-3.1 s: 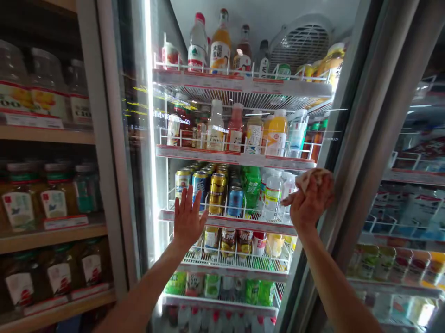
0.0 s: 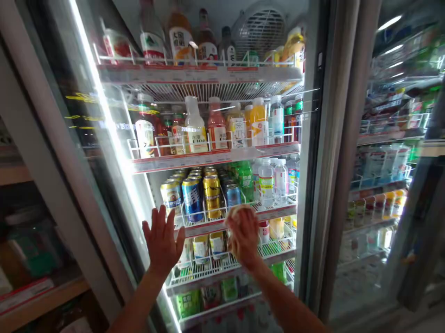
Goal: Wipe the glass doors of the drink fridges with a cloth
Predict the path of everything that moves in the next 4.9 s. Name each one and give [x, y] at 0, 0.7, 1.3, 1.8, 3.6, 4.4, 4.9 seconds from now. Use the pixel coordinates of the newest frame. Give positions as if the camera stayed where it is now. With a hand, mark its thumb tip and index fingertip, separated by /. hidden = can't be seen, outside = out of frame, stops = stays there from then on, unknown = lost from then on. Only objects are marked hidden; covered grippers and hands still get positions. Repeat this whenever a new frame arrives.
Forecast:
beige cleaning cloth: [238, 218] [212, 202] [253, 169] [293, 136] [290, 87] [80, 66] [78, 148]
left hand: [183, 227]/[174, 212] [145, 237]/[123, 222] [155, 198]/[133, 178] [155, 198]/[133, 179] [117, 155]/[85, 127] [50, 167]/[2, 137] [39, 170]/outside
right hand: [245, 226]/[242, 212] [210, 215]/[202, 201] unknown

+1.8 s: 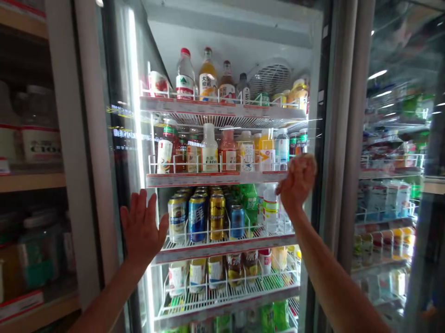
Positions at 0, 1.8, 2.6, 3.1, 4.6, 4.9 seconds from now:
beige cleaning cloth: [300, 168] [298, 129] [134, 103] [113, 164] [304, 174] [248, 197]
left hand: [167, 214]/[154, 195] [143, 172]/[124, 147] [88, 179]/[61, 152] [81, 182]/[51, 152] [197, 201]/[188, 182] [190, 217]/[184, 197]
right hand: [277, 180]/[277, 162] [276, 138]/[276, 119] [141, 139]/[121, 119] [134, 166]/[108, 156] [285, 192]/[285, 177] [249, 210]/[239, 196]

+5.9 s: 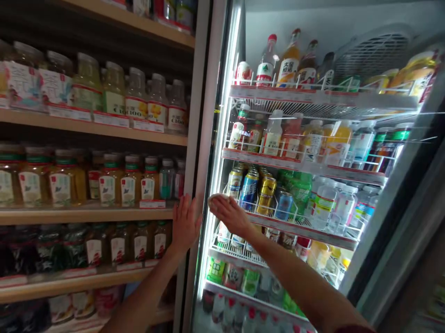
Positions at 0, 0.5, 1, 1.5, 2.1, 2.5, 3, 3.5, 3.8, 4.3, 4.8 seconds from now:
beige cleaning cloth: [217, 201] [255, 194] [329, 211] [345, 251] [288, 205] [241, 208] [208, 225] [243, 203] [275, 201] [310, 237] [383, 222]
left hand: [200, 214]/[195, 198] [218, 224]/[215, 207] [275, 238]/[276, 219] [296, 252]/[297, 233] [252, 242]/[250, 224] [222, 241]/[218, 223] [196, 237]/[193, 221] [209, 234]/[207, 217] [235, 234]/[234, 217] [277, 239]/[278, 221] [293, 236]/[294, 218]
right hand: [224, 210]/[213, 202] [257, 213]/[247, 203] [326, 231]/[317, 218] [352, 257]/[338, 245] [288, 226]/[280, 215] [244, 222]/[234, 213] [213, 232]/[201, 226] [242, 227]/[232, 216] [269, 228]/[261, 216] [312, 241]/[303, 229] [366, 241]/[367, 225]

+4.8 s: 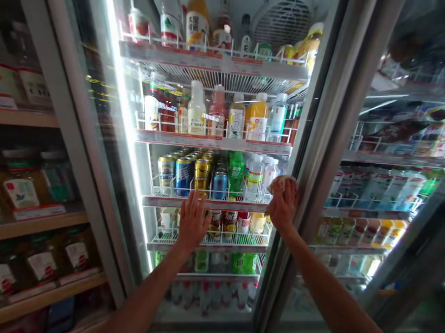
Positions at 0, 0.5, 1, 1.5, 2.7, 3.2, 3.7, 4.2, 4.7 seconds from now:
beige cleaning cloth: [282, 187] [249, 187] [220, 180] [254, 159] [200, 151] [183, 149] [188, 140] [203, 153] [168, 138]
left hand: [210, 215]/[206, 197] [189, 202]/[181, 184] [158, 199]/[150, 181] [156, 201]/[149, 183] [212, 163]/[213, 146] [207, 152]/[202, 132] [191, 149]/[196, 133] [199, 156]/[209, 149] [182, 158]/[181, 139]
right hand: [272, 205]/[270, 192] [247, 198]/[246, 184] [218, 188]/[214, 173] [236, 171]/[240, 155] [269, 153]/[272, 135] stops

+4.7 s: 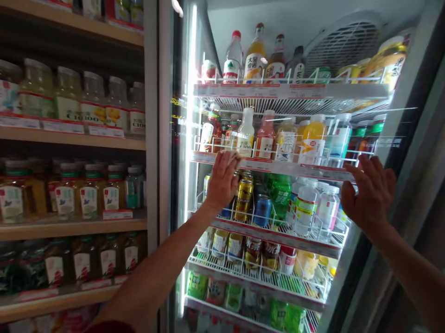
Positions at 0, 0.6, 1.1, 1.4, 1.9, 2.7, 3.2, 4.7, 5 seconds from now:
beige cleaning cloth: [230, 162] [231, 164] [196, 158] [191, 163] [211, 186] [226, 195] [226, 187] [211, 157] [206, 146]
left hand: [239, 181]/[244, 164] [234, 177]/[237, 159] [217, 177]/[215, 159] [206, 180]/[204, 164] [212, 201]/[213, 186] [219, 203]/[222, 189] [224, 201]/[229, 188] [225, 180]/[226, 163] [218, 165]/[217, 147]

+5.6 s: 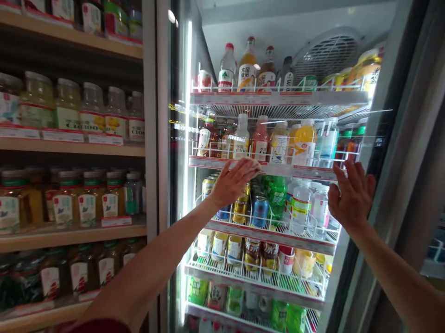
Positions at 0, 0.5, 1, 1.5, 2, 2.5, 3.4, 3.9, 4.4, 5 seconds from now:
beige cleaning cloth: [250, 168] [238, 142] [294, 166] [290, 145] [349, 186] [329, 162] [230, 160] [243, 172] [187, 135] [248, 138]
left hand: [234, 172]/[242, 158] [249, 164]/[256, 147] [279, 172]/[297, 161] [287, 171]/[302, 153] [329, 186]/[360, 180] [317, 181]/[341, 169] [233, 172]/[231, 157] [232, 181]/[239, 168] [203, 149]/[198, 130] [241, 152]/[253, 137]
right hand: [328, 186]/[334, 166] [327, 185]/[333, 166] [322, 179]/[334, 158] [331, 180]/[348, 157] [376, 182]/[403, 155] [380, 178]/[401, 152] unknown

